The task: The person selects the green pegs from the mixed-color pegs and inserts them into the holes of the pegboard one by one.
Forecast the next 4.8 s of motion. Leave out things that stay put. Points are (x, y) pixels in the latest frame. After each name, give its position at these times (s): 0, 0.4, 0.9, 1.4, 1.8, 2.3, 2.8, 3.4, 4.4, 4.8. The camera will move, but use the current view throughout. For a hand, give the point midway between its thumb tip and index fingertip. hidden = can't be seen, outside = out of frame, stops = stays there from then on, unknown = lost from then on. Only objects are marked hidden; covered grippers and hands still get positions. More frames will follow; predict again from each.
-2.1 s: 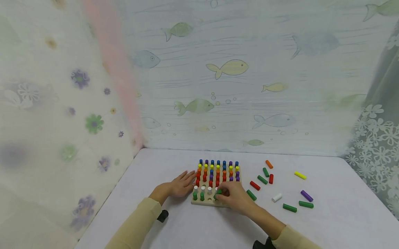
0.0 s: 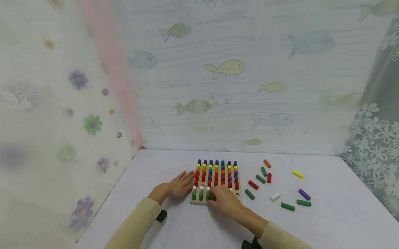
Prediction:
right hand: (205, 200) (211, 198) (230, 188) (246, 178) (255, 171) (260, 170) (261, 171) (260, 171) (261, 170) (259, 174)

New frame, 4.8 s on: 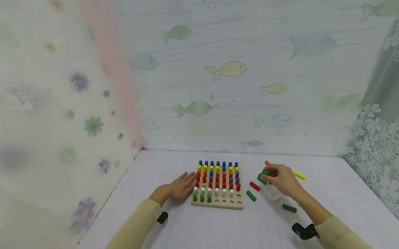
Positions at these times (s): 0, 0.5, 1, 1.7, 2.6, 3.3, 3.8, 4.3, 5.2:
green wooden peg: (264, 174) (260, 178) (252, 186) (240, 192) (225, 197) (219, 198) (218, 199) (217, 198) (220, 207)
right hand: (260, 176) (256, 180) (248, 188) (235, 194) (221, 198) (214, 200) (213, 201) (212, 202) (235, 196)

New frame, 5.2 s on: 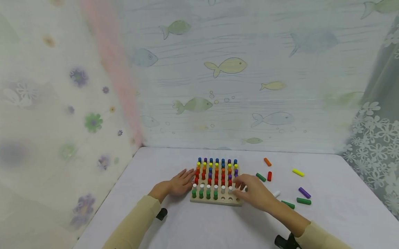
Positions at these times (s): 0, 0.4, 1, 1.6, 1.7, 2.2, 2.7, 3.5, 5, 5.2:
green wooden peg: (261, 177) (261, 177) (261, 177) (261, 177) (261, 177) (261, 177) (260, 178) (261, 174) (254, 186) (252, 189)
right hand: (231, 188) (245, 187) (253, 184) (259, 181) (260, 180) (259, 179) (259, 181) (260, 177) (251, 190) (250, 192)

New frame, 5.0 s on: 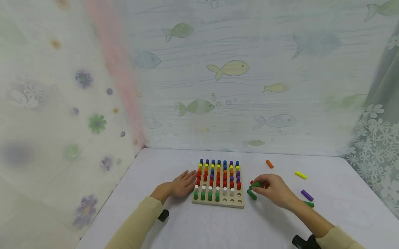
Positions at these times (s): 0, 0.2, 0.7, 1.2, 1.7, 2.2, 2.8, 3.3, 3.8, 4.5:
green wooden peg: (254, 185) (252, 188) (247, 191) (240, 194) (234, 196) (230, 196) (227, 197) stops
right hand: (250, 187) (248, 189) (243, 192) (236, 195) (230, 197) (226, 197) stops

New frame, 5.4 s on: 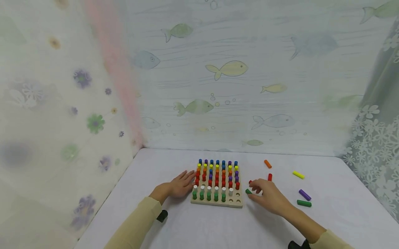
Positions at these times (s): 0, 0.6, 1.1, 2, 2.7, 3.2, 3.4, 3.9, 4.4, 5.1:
green wooden peg: (249, 193) (249, 193) (249, 192) (253, 189) (248, 191) (241, 195) (238, 196) (233, 197) stops
right hand: (246, 192) (247, 195) (247, 195) (250, 191) (243, 193) (237, 196) (234, 197) (230, 198) stops

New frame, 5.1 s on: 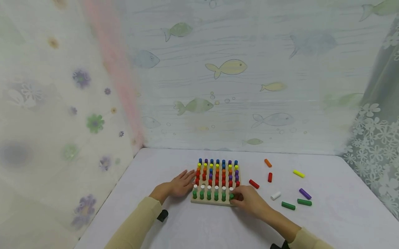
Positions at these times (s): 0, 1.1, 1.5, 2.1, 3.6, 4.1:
green wooden peg: (288, 205) (288, 205) (287, 205) (285, 201) (253, 192) (246, 194)
right hand: (228, 199) (275, 199) (282, 203) (280, 203) (248, 194) (241, 196)

